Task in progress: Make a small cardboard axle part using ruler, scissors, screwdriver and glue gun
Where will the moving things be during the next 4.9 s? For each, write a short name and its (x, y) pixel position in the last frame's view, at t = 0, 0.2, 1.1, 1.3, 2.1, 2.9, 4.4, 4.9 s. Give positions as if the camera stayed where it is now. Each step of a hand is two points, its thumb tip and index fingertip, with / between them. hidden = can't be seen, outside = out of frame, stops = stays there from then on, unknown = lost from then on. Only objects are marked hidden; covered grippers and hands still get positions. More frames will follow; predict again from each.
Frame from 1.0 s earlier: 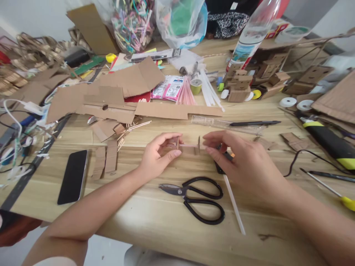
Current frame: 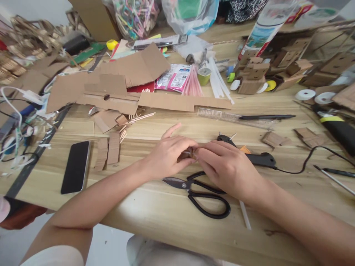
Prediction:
small folded cardboard strip with holes: (187, 154) (187, 154) (186, 156) (186, 156) (186, 156) (185, 156) (195, 142) (200, 157)
left hand: (194, 158)/(199, 151) (194, 157)/(199, 152) (189, 157)/(192, 156) (189, 156)/(192, 156) (188, 156)/(192, 156) (188, 155)/(192, 156) (188, 146)/(184, 133) (202, 163)/(194, 144)
right hand: (199, 152)/(198, 165) (198, 152)/(197, 165) (194, 152)/(195, 166) (195, 154)/(196, 168) (196, 154)/(197, 170) (198, 156)/(197, 171) (207, 144)/(202, 151) (203, 150)/(192, 147)

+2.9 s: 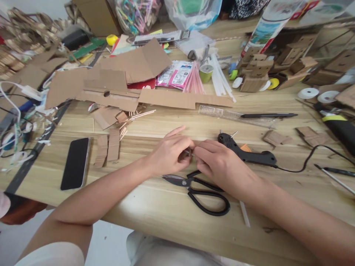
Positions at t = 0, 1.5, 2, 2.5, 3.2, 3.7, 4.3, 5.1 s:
small folded cardboard strip with holes: (186, 154) (196, 139) (201, 154) (200, 153) (200, 163) (197, 164) (197, 165) (196, 145)
short thin pale axle stick: hidden (194, 136) hidden hidden (207, 174) (202, 175) (196, 173) (197, 142)
left hand: (188, 153)/(192, 154) (189, 143)/(185, 131) (203, 161)/(194, 142) (210, 161)/(190, 155) (209, 159)/(194, 152) (204, 157)/(188, 155) (204, 153)/(188, 153) (190, 146)/(195, 138)
right hand: (199, 154)/(197, 168) (208, 142)/(203, 149) (204, 148)/(193, 144) (206, 152)/(200, 158) (211, 150)/(199, 156) (208, 151)/(197, 157) (203, 150)/(200, 154) (206, 144)/(202, 139)

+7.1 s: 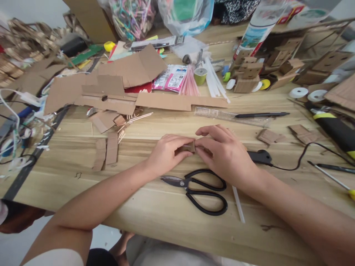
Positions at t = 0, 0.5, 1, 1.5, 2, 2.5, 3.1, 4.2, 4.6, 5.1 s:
small folded cardboard strip with holes: (189, 147) (188, 149) (187, 149) (193, 142) (196, 144) (196, 142) (196, 145) (200, 148) (206, 150) (230, 132)
short thin pale axle stick: hidden hidden hidden (191, 140) (195, 141) (197, 140) (197, 142) (201, 145) (193, 147) (174, 130)
left hand: (190, 151)/(195, 142) (191, 154)/(193, 142) (189, 152)/(193, 145) (189, 144)/(188, 133) (192, 146)/(189, 134) (189, 141)/(186, 137) (190, 141)/(183, 145) (189, 143)/(187, 150) (189, 145)/(185, 152) (168, 128)/(168, 132)
right hand: (197, 142)/(194, 147) (195, 143)/(192, 148) (194, 143)/(192, 150) (205, 146)/(199, 131) (202, 145)/(198, 136) (205, 142)/(200, 135) (204, 144)/(198, 137) (191, 150)/(190, 139) (198, 147)/(194, 150) (226, 135)/(214, 130)

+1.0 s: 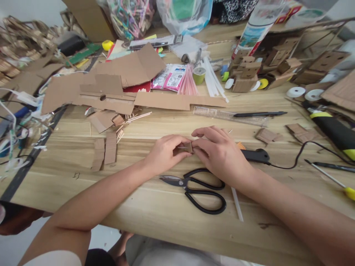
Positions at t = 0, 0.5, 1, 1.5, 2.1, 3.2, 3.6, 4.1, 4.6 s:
small folded cardboard strip with holes: (186, 148) (191, 141) (195, 143) (195, 141) (195, 144) (199, 147) (205, 149) (229, 130) (211, 139)
short thin pale axle stick: hidden (190, 139) (193, 140) (196, 139) (195, 142) (199, 144) (191, 147) (173, 129) hidden
left hand: (188, 151)/(192, 145) (188, 143)/(186, 133) (191, 145)/(188, 134) (188, 140)/(184, 137) (189, 141)/(182, 144) (188, 142)/(186, 149) (188, 144)/(184, 151) (167, 127)/(167, 131) (198, 144)/(199, 142)
right hand: (193, 143)/(191, 149) (203, 145)/(197, 130) (201, 144)/(197, 135) (204, 142)/(199, 134) (203, 143)/(197, 136) (189, 149)/(189, 138) (196, 147)/(193, 149) (224, 134)/(213, 129) (216, 144)/(197, 138)

